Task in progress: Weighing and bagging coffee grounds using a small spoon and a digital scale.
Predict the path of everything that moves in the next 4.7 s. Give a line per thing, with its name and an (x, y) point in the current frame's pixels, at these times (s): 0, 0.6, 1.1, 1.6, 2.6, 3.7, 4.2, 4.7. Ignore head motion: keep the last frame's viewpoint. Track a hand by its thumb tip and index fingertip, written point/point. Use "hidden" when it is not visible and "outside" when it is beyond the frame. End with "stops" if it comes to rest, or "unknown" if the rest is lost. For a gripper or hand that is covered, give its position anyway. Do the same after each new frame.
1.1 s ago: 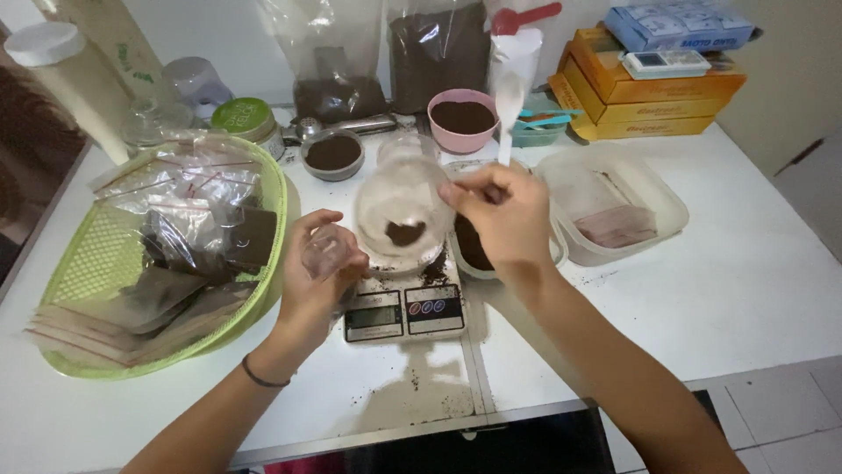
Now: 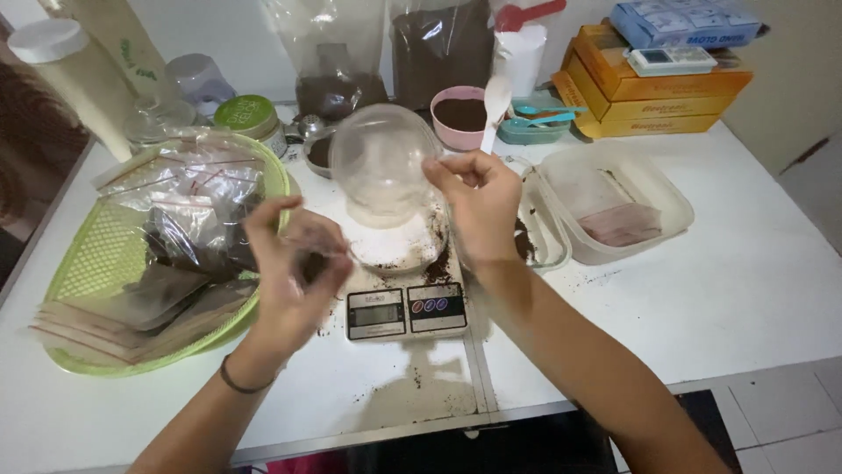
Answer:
small clear plastic bowl: (385, 162) (410, 222) (406, 216) stops
white plastic spoon: (493, 115) (478, 147) (421, 221) (432, 218) stops
small zip bag of coffee grounds: (313, 263) (319, 273) (318, 274) (323, 282) (351, 235) (382, 253) (382, 274) (390, 272)
left hand: (346, 265)/(295, 201) (289, 281)/(308, 193) (284, 282)/(312, 194) (274, 294)/(295, 197) (333, 251)/(320, 229) (347, 254)/(339, 236) (369, 260)/(366, 252) (357, 248)/(369, 247)
right hand: (422, 165)/(432, 167) (444, 182)/(452, 196) (433, 186)/(448, 236) (337, 315)/(358, 279) (386, 256)/(391, 262) (397, 252)/(391, 250) (401, 254)/(393, 257) (422, 242)/(420, 234)

